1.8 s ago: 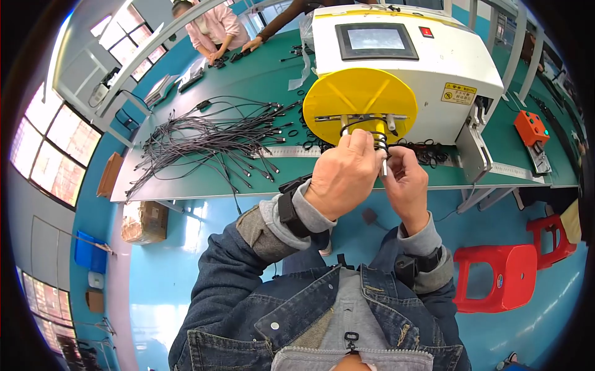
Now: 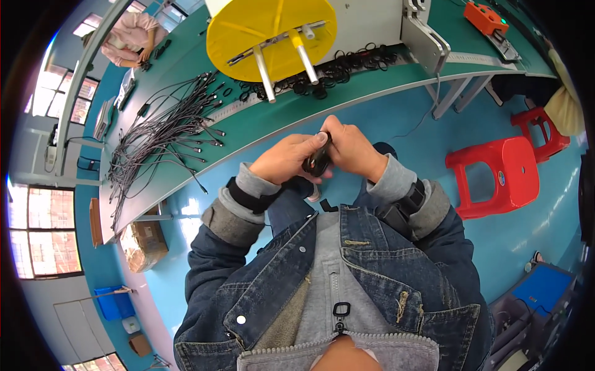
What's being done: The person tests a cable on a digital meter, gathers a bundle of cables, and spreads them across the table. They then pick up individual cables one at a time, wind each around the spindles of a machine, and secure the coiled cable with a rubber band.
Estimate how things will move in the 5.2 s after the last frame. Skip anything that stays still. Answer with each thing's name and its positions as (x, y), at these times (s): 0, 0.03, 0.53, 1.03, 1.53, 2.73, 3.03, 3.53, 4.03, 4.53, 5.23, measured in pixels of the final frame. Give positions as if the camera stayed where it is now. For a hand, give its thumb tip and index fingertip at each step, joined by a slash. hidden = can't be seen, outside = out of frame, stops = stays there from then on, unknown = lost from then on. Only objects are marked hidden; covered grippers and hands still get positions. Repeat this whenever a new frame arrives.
black cable: (318, 158) (319, 158) (330, 160) (332, 161) (328, 159) (298, 125) (306, 136) (313, 140) (320, 145) (319, 156) (324, 142)
black rubber band: hidden hidden hidden hidden hidden (335, 141) (346, 131) hidden hidden hidden hidden
left hand: (315, 126)/(334, 143) (319, 130)/(332, 148) (338, 181)/(326, 175) (340, 181)/(336, 184) (338, 179)/(332, 179) (325, 134)/(323, 133) (327, 148)/(322, 147) (328, 156)/(320, 124) (331, 158)/(325, 129) (313, 149)/(337, 151) (321, 155)/(321, 145)
right hand: (325, 138)/(327, 130) (325, 139)/(328, 131) (334, 160)/(336, 149) (337, 162)/(335, 157) (333, 159)/(331, 152) (339, 137)/(334, 143) (338, 143)/(334, 135) (341, 166)/(333, 145) (333, 155)/(329, 150) (318, 142)/(325, 143) (332, 128)/(337, 131)

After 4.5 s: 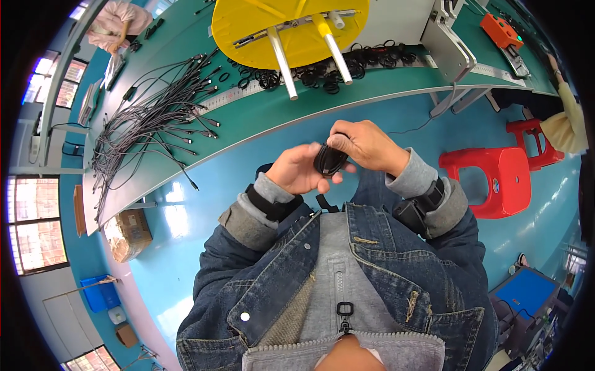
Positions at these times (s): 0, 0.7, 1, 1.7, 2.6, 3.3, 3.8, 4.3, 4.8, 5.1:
black cable: (330, 158) (335, 142) (335, 140) (332, 141) (320, 160) (251, 158) (97, 107) (97, 107) hidden hidden
black cable: hidden hidden hidden hidden hidden hidden (163, 158) (237, 144) (315, 62) (303, 41)
left hand: (324, 149)/(347, 152) (328, 155)/(327, 143) (329, 150)/(324, 143) (332, 153)/(334, 149) (338, 172)/(327, 161) (265, 175)/(264, 179) (162, 161)/(160, 152) (207, 157)/(204, 152) (273, 82)/(272, 78) (267, 60)/(268, 58)
right hand: (328, 142)/(334, 141) (346, 128)/(347, 130) (345, 127)/(347, 130) (350, 122)/(348, 127) (329, 146)/(332, 145) (320, 173)/(324, 171) (326, 184)/(326, 180) (302, 161)/(295, 129) (378, 72)/(382, 58) (346, 52)/(350, 46)

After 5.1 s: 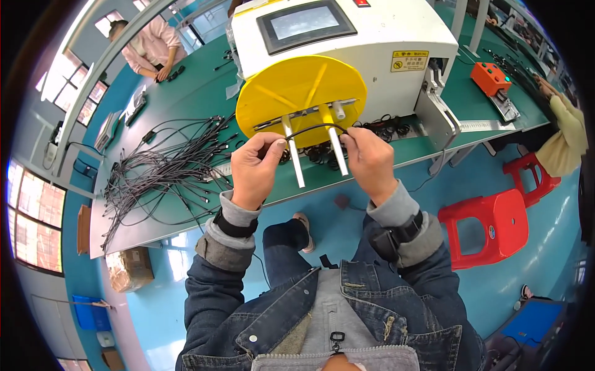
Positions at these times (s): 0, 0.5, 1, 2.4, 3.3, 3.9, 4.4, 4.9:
black cable: (311, 127) (307, 120) (304, 132) (322, 144) (341, 170) (333, 215) (330, 225) (335, 233)
left hand: (281, 143)/(282, 141) (280, 140)/(282, 136) (277, 151)/(273, 138) (320, 154)/(302, 115) (331, 179)/(324, 163) (329, 190)/(347, 202) (346, 243)/(333, 240) (346, 250)/(339, 250)
right hand: (346, 136)/(350, 131) (364, 150)/(372, 152) (372, 207)/(375, 208) (327, 155)/(346, 106) (328, 172)/(334, 162) (341, 197)/(340, 192) (334, 219)/(337, 212) (340, 234)/(335, 222)

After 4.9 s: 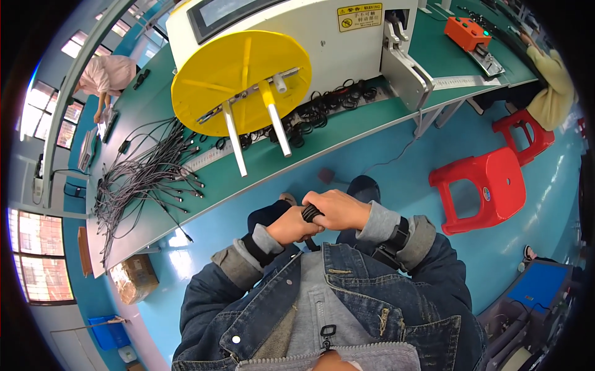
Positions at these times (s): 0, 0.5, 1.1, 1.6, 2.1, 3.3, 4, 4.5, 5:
black cable: (311, 213) (316, 208) (303, 183) (300, 186) (318, 191) (281, 227) (304, 223) (301, 223) (280, 212)
left hand: (325, 230)/(317, 231) (330, 219)/(325, 215) (313, 193)/(310, 190) (307, 201)/(303, 201) (311, 207)/(299, 179) (247, 211)/(277, 226) (274, 199)/(301, 202) (278, 203)/(297, 207) (254, 203)/(270, 207)
right hand: (316, 214)/(309, 202) (348, 81)/(353, 86) (319, 190)/(321, 194) (315, 200)/(308, 197) (303, 216)/(298, 189) (336, 205)/(333, 211) (289, 247)/(276, 204) (291, 253)/(276, 195) (308, 242)/(299, 182)

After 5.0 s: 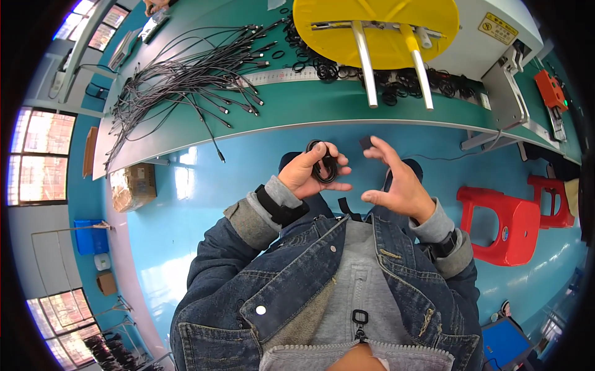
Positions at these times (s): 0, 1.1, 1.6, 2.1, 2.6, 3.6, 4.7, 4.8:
black cable: (323, 162) (346, 177) (214, 70) (157, 45) stops
black cable: hidden hidden hidden hidden (197, 102) (253, 118) (376, 42) (372, 40)
left hand: (324, 141)/(338, 152) (335, 148)/(348, 161) (168, 52)/(189, 53) (198, 112)/(204, 100) (189, 102)/(189, 95) (367, 167)/(378, 157) (334, 58)/(340, 50) (333, 57)/(338, 49)
right hand: (365, 204)/(378, 139) (335, 195)/(332, 143) (376, 200)/(375, 183) (370, 198)/(369, 183) (374, 202)/(372, 187) (469, 126)/(481, 109) (426, 83)/(431, 81) (427, 106)/(430, 105)

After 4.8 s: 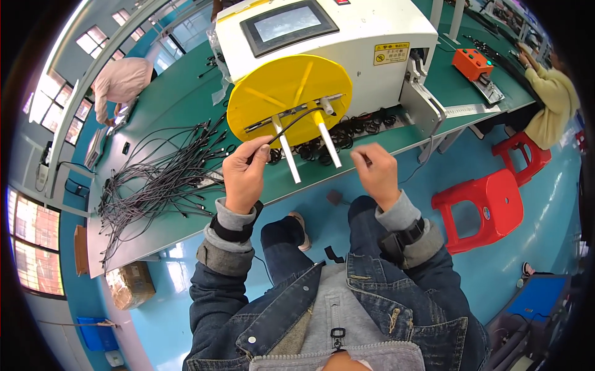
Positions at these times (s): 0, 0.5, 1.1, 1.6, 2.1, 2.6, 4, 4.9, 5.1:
black cable: (293, 122) (284, 133) (308, 144) (325, 145) (317, 143) (323, 145) (331, 223) (316, 215) (311, 205)
left hand: (268, 148)/(270, 139) (262, 155)/(258, 141) (281, 176)/(278, 157) (312, 154)/(310, 124) (307, 153)/(288, 113) (320, 159)/(309, 147) (346, 242)/(332, 238) (327, 220)/(332, 220) (313, 199)/(324, 203)
right hand: (357, 154)/(359, 152) (367, 206)/(366, 205) (364, 209)/(364, 209) (337, 168)/(340, 154) (318, 156)/(330, 102) (315, 153)/(329, 129) (337, 222)/(339, 214) (336, 197)/(338, 187) (332, 160)/(334, 156)

